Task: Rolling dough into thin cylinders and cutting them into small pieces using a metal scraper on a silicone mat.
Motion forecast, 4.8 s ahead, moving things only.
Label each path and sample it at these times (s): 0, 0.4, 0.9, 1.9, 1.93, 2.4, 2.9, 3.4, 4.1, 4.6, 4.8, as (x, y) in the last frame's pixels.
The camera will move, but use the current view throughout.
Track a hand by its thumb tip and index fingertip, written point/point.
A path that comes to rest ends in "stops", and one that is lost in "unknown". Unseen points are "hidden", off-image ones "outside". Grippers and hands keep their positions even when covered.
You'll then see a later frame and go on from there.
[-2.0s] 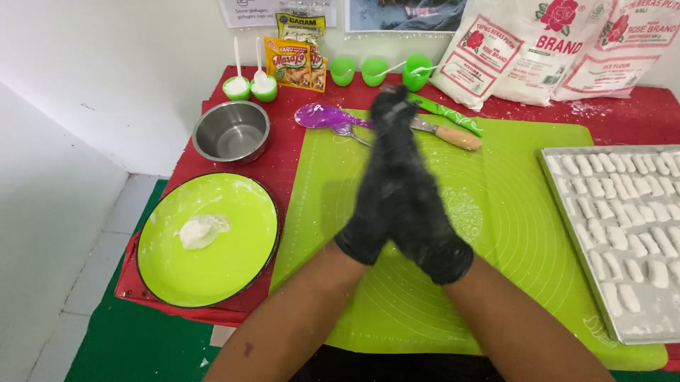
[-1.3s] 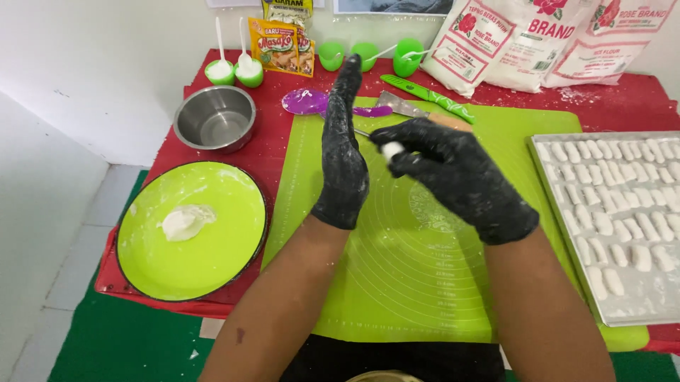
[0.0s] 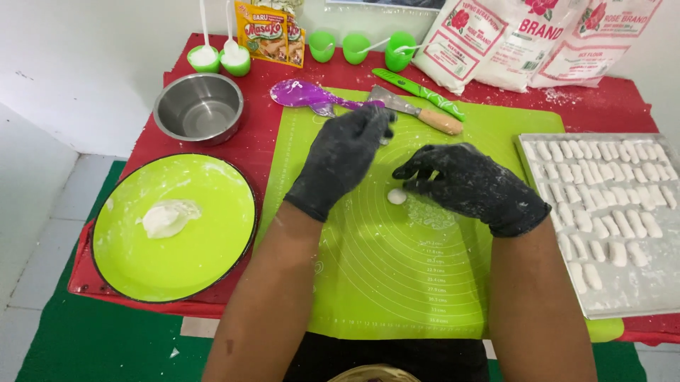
small white dough piece: (396, 196) (392, 191) (394, 189) (402, 181) (401, 181) (397, 179) (393, 176) (390, 175) (433, 230) (439, 225) (439, 225)
metal spoon: (331, 115) (331, 115) (359, 111) (342, 107) stops
left hand: (384, 107)/(390, 110) (391, 148)/(384, 154) (369, 146)/(361, 116) (390, 149)/(391, 138) (389, 151)/(391, 140) (388, 162)/(392, 141) (383, 118)/(385, 91) (361, 109)/(370, 65) (399, 131)/(398, 102) (399, 138)/(398, 108) (405, 140)/(403, 112)
right hand: (402, 188)/(398, 176) (391, 192)/(388, 174) (387, 187)/(384, 171) (395, 189)/(382, 170) (392, 189)/(379, 168) (411, 249)/(394, 208) (379, 222)/(373, 171) (364, 158)/(350, 126) (435, 278)/(422, 223) unknown

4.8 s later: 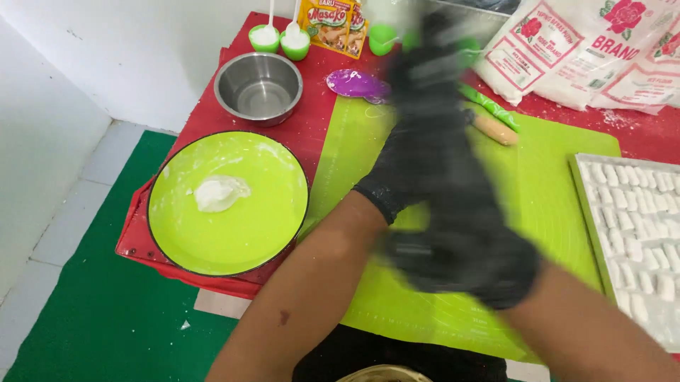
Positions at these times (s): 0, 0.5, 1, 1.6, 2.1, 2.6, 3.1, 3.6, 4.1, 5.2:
small white dough piece: (489, 238) (489, 238) (489, 238) (489, 238) (489, 238) (489, 238) (486, 237) (484, 236) (481, 235) (478, 222)
left hand: (469, 148)/(471, 119) (461, 142)/(468, 102) (473, 154)/(475, 122) (488, 145)/(490, 110) (441, 100)/(450, 57) (445, 99)/(448, 58) (417, 87)/(423, 39) (427, 95)/(437, 45) (438, 98)/(447, 52) (434, 98)/(444, 50)
right hand: (397, 263)/(399, 171) (417, 255)/(413, 191) (505, 263)/(479, 243) (431, 229)/(431, 182) (430, 184)/(433, 137) (520, 278)/(524, 221) (403, 157)/(398, 118) (439, 232)/(437, 176) (483, 277)/(492, 217) (497, 297)/(488, 242)

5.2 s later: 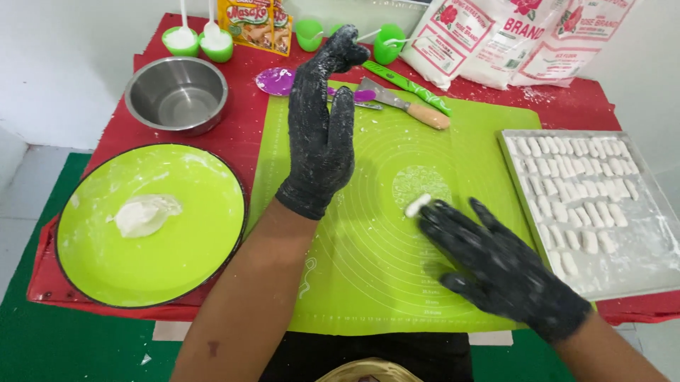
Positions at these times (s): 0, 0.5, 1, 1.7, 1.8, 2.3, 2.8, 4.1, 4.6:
small white dough piece: (418, 205) (407, 192) (397, 182) stops
metal scraper with wooden handle: (408, 107) (408, 107) (408, 107) (415, 108) (425, 104) (448, 120) (451, 139) (448, 137) (443, 139)
left hand: (343, 87)/(345, 38) (345, 88)/(347, 40) (341, 88)/(340, 39) (388, 118)/(396, 90) (392, 129)/(399, 107) (390, 151)/(388, 145) stops
right hand: (439, 275)/(424, 223) (385, 222)/(372, 168) (387, 77)/(369, 23) (426, 125)/(431, 103) (441, 118)/(448, 94) (446, 114)/(455, 106) (442, 134)/(457, 124) (447, 129)/(458, 129) (440, 130)/(451, 132)

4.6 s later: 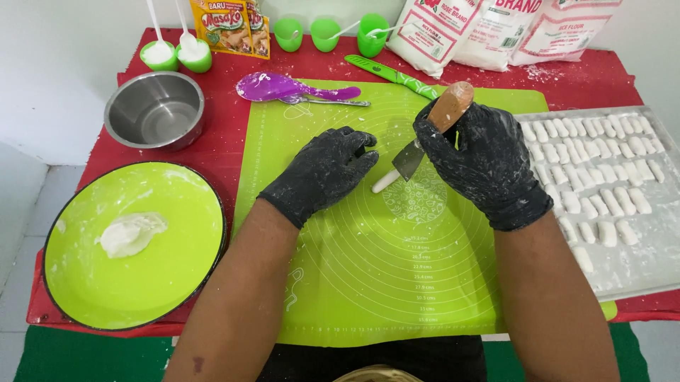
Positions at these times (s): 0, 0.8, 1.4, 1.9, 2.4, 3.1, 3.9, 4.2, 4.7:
metal scraper with wooden handle: (428, 134) (426, 134) (419, 138) (485, 86) (446, 116) (474, 98) (475, 102) (461, 107) (456, 110)
left hand: (375, 151)/(376, 139) (374, 151)/(375, 140) (375, 151)/(376, 140) (375, 124)/(385, 99) (377, 157)/(379, 156) (388, 163)/(386, 161) (188, 180)/(180, 161) (154, 217)/(144, 206) (143, 226)/(151, 210)
right hand: (424, 123)/(437, 125) (426, 124)/(435, 121) (417, 132)/(433, 131) (488, 73)/(486, 72) (439, 109)/(457, 111) (471, 83)/(479, 88) (476, 84)/(479, 101) (466, 89)/(464, 99) (462, 90)/(468, 92)

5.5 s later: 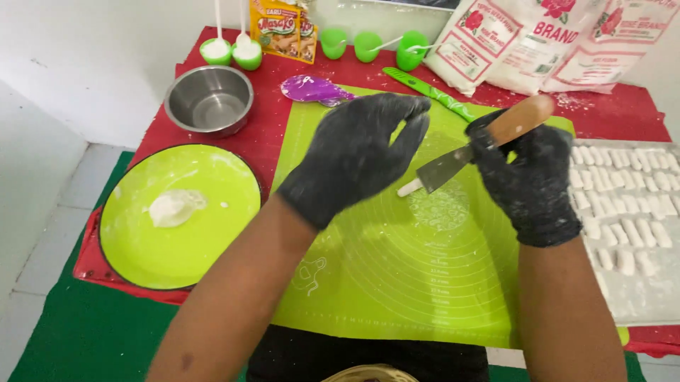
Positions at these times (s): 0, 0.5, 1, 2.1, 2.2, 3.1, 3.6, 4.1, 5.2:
metal scraper with wooden handle: (476, 149) (434, 162) (434, 163) (505, 114) (513, 111) (512, 114) (487, 127) (492, 130) (485, 138)
left hand: (420, 123)/(418, 113) (399, 124)/(412, 125) (394, 153)/(409, 132) (393, 170)/(390, 165) (393, 198)/(388, 175) (395, 140)/(400, 135) (221, 174)/(214, 161) (382, 195)/(381, 169) (418, 196)/(412, 172)
right hand: (478, 127)/(477, 130) (436, 152)/(443, 154) (430, 153)/(435, 151) (509, 96)/(499, 102) (521, 92)/(507, 101) (513, 94)/(509, 110) (492, 106)/(498, 138) (496, 109)/(503, 138) (494, 123)/(507, 122)

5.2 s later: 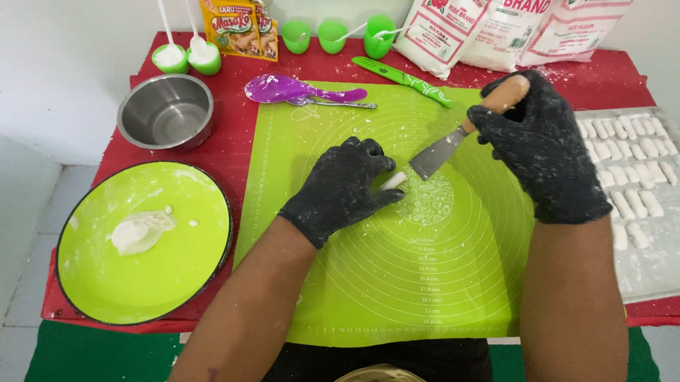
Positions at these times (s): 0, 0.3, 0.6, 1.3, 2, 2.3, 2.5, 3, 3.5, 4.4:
metal scraper with wooden handle: (464, 128) (485, 145) (482, 140) (464, 138) (467, 147) (469, 144) (462, 148) (466, 142) (456, 149) (444, 150)
left hand: (401, 195)/(393, 169) (397, 198)/(392, 181) (396, 184)/(390, 181) (394, 182)/(391, 179) (394, 181)/(390, 180) (393, 180)/(393, 177) (395, 179)/(395, 175) (397, 176)/(392, 176) (389, 189)/(389, 174) (382, 199)/(386, 174)
right hand: (473, 112)/(486, 109) (493, 150)/(505, 133) (499, 145)/(482, 131) (476, 141)/(464, 129) (481, 150)/(465, 138) (483, 145)/(468, 134) (475, 149)/(462, 137) (477, 146)/(464, 134) (467, 153)/(453, 143) (461, 149)/(442, 139)

